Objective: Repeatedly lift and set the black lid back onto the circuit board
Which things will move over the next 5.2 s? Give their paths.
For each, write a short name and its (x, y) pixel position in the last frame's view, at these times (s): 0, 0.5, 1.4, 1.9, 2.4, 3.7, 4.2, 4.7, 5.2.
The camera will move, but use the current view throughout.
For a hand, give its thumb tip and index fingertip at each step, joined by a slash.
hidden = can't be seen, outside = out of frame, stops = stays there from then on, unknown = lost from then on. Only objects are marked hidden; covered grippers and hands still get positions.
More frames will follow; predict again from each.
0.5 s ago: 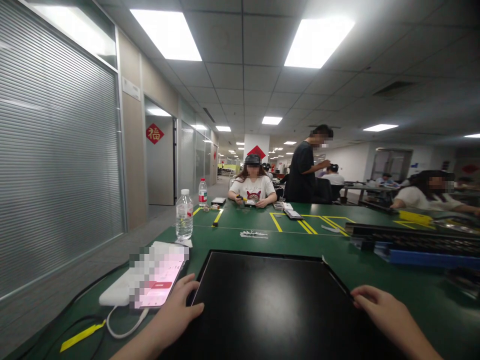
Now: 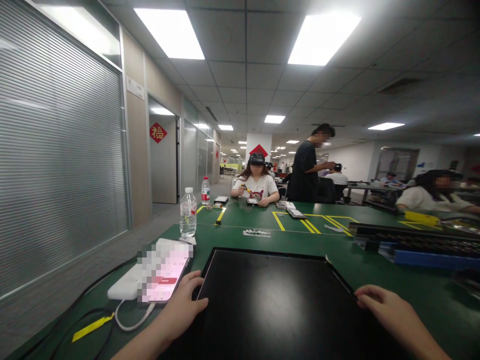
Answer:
left hand: (207, 300)/(207, 285) (204, 338)/(220, 307) outside/(219, 328) outside/(220, 322) (204, 308)/(207, 277) (199, 292)/(201, 281) (202, 290)/(202, 274) (209, 281)/(202, 266) (215, 277)/(215, 272)

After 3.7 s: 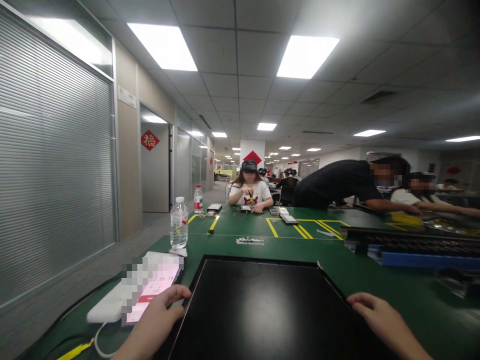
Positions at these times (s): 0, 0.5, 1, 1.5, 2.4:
left hand: (186, 309)/(189, 296) (190, 306)/(191, 288) (197, 296)/(191, 279) (204, 292)/(204, 286) (202, 288)/(199, 274)

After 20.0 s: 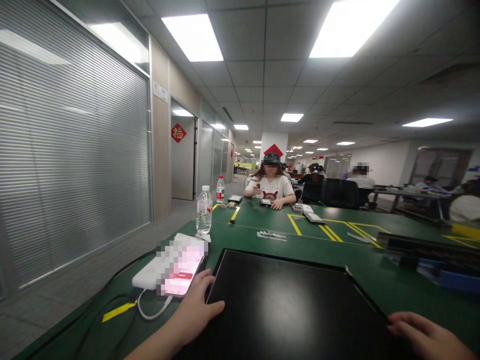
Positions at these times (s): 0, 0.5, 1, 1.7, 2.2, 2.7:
left hand: (223, 302)/(220, 283) (220, 305)/(220, 285) (222, 303)/(220, 282) (227, 283)/(220, 268) (223, 286)/(218, 268) (228, 285)/(221, 270)

